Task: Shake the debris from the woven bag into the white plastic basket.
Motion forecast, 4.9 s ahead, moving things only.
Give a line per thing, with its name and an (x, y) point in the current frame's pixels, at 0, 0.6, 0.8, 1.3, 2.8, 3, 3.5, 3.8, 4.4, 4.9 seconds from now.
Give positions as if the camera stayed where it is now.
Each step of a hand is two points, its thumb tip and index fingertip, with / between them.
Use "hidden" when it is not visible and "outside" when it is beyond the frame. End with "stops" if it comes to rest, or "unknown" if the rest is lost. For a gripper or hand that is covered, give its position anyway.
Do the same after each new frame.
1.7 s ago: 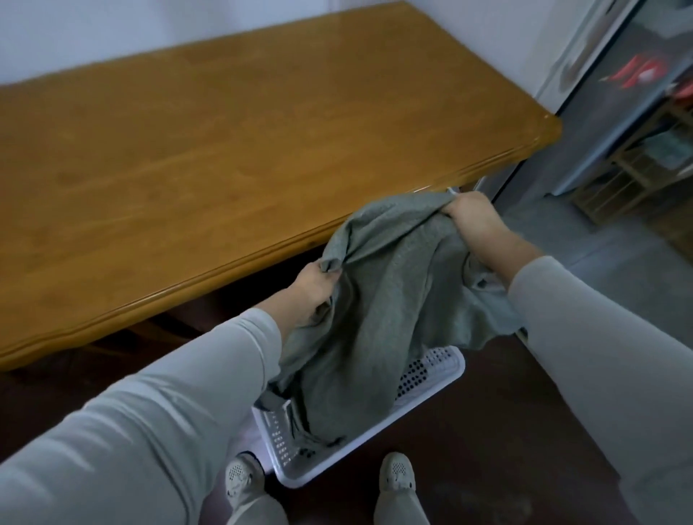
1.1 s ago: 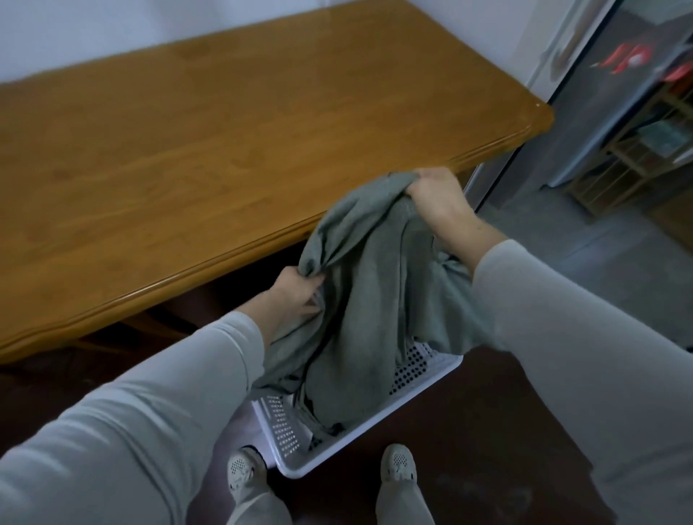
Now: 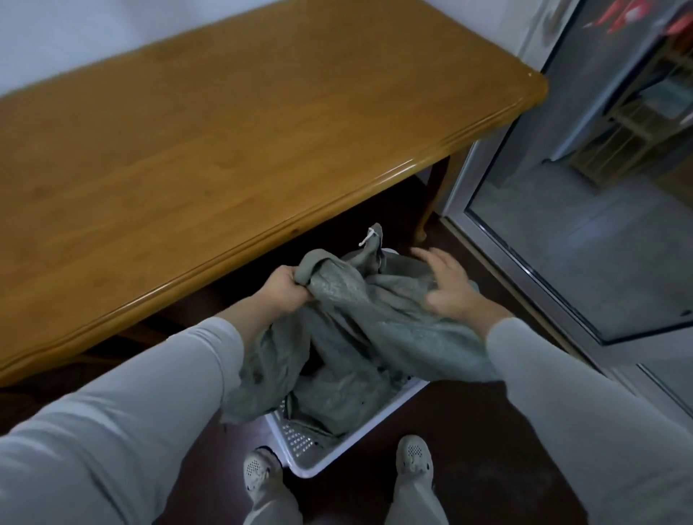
gray-green woven bag: (352, 330) (362, 316) (385, 299) (378, 299) (331, 346) (329, 324) (368, 299) (386, 297) (428, 292) (455, 303)
left hand: (328, 289)/(321, 280) (348, 265)/(332, 271) (366, 236)/(348, 246) (361, 240)/(336, 239) unknown
right hand: (425, 302)/(413, 252) (477, 258)/(470, 247) (518, 195)/(503, 183) (502, 151)/(482, 133) (414, 287)/(404, 291) (464, 210)/(453, 202) (571, 172)/(548, 162) (566, 195)/(581, 180) (499, 237)/(501, 233) (514, 242)/(510, 231)

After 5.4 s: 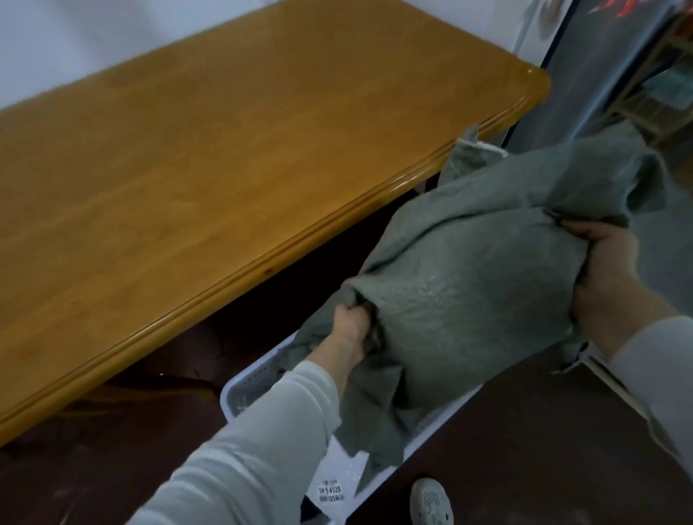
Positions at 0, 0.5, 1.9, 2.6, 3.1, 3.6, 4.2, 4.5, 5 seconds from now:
gray-green woven bag: (466, 281) (472, 296) (348, 374) (312, 358) (300, 355) (299, 405) (302, 425) (289, 413) (281, 382)
left hand: (373, 301)/(369, 303) (387, 279)/(424, 300) (316, 337)/(301, 299) (251, 318)/(226, 283) (229, 304)/(214, 267) (191, 362)/(138, 322) (244, 286)/(232, 274) (211, 293)/(210, 282) (150, 216)/(154, 212)
right hand: (552, 228)/(547, 204) (533, 236)/(530, 218) (442, 385)/(483, 270) (551, 98)/(516, 65) outside (505, 108)/(468, 128) (373, 347)/(413, 230) (374, 380)/(375, 356) (412, 266)/(395, 264)

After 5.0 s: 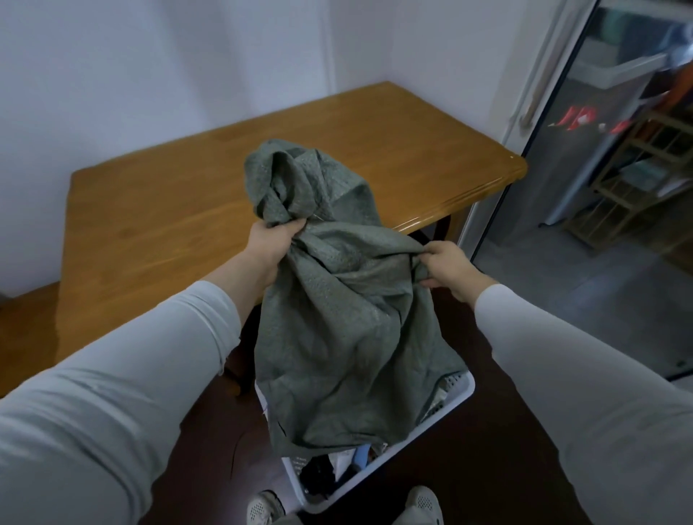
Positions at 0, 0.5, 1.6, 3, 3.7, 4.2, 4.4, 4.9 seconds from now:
gray-green woven bag: (344, 308) (353, 284) (333, 318) (368, 227) (348, 280) (323, 316) (313, 315) (329, 290)
left hand: (305, 213)/(297, 213) (304, 180)/(295, 183) (295, 228)/(292, 225) (252, 172)/(249, 179) (299, 227)/(299, 217) (288, 235)/(270, 230) (330, 290)/(261, 228) (323, 244)/(305, 224)
right hand: (419, 256)/(410, 255) (440, 215)/(426, 211) (347, 267)/(366, 235) (452, 122)/(445, 123) (439, 226)/(445, 204) (329, 287)/(335, 283) (326, 257)/(326, 255) (394, 289)/(388, 252)

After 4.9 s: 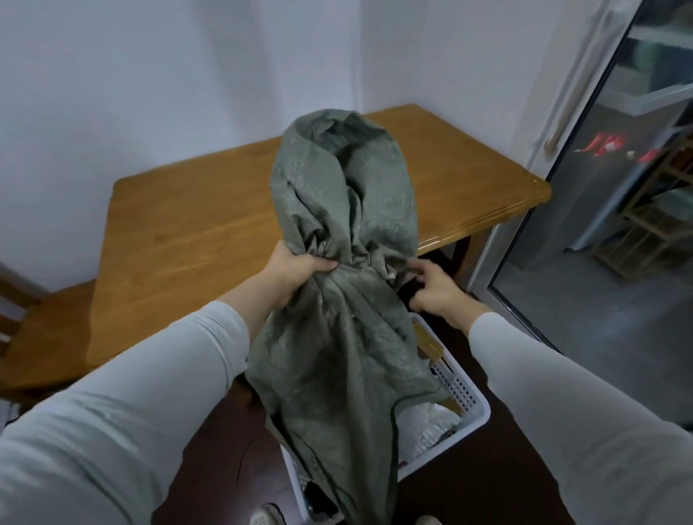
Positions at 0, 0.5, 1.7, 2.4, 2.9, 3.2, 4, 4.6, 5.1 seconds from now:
gray-green woven bag: (344, 303) (340, 276) (347, 211) (357, 316) (332, 377) (270, 511) outside outside outside
left hand: (342, 259)/(325, 239) (328, 214)/(304, 198) (233, 119)/(189, 85) (229, 141)/(184, 79) (286, 306)/outside (172, 328)/(12, 133) outside (85, 503)/outside outside
right hand: (408, 307)/(405, 269) (409, 269)/(410, 266) (477, 143)/(506, 126) (439, 199)/(425, 93) (280, 178)/(282, 105) (124, 328)/(117, 301) outside (46, 490)/outside outside/(155, 356)

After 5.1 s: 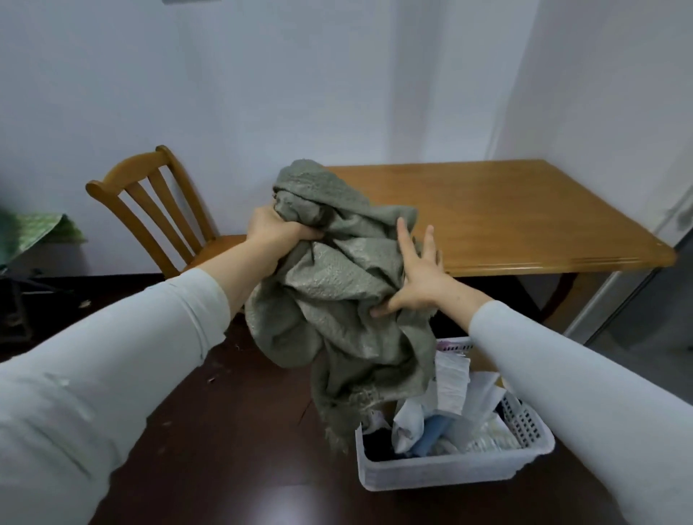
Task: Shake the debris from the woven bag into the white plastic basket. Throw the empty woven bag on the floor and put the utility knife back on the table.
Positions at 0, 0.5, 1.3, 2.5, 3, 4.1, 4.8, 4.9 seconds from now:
gray-green woven bag: (344, 292) (388, 307) outside outside outside outside outside outside
left hand: (327, 232)/(305, 216) (387, 276)/(398, 271) outside unknown
right hand: (368, 311)/(399, 218) (398, 304)/(432, 240) outside unknown

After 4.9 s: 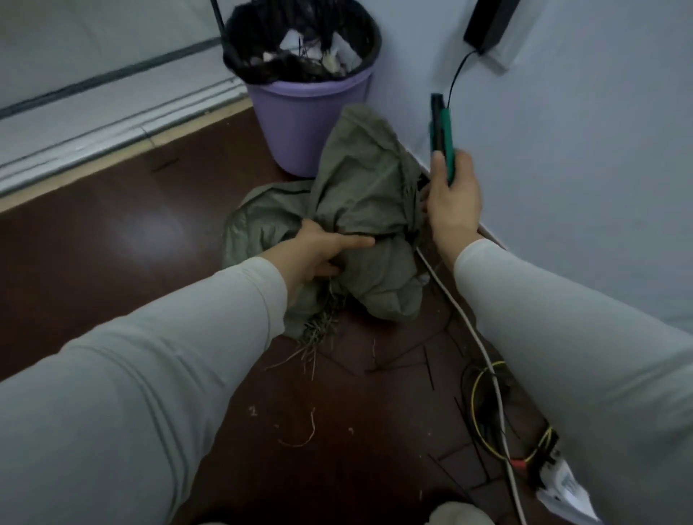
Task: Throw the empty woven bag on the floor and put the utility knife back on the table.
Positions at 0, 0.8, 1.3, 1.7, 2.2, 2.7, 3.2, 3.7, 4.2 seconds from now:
gray-green woven bag: (338, 225) (315, 264) (315, 264) (315, 264) hidden hidden hidden hidden hidden
green utility knife: (442, 139) (265, 100) outside hidden hidden hidden hidden hidden hidden
left hand: (378, 235)/(319, 218) (219, 130)/(198, 138) outside unknown
right hand: (438, 152)/(430, 164) (260, 115)/(254, 112) outside unknown

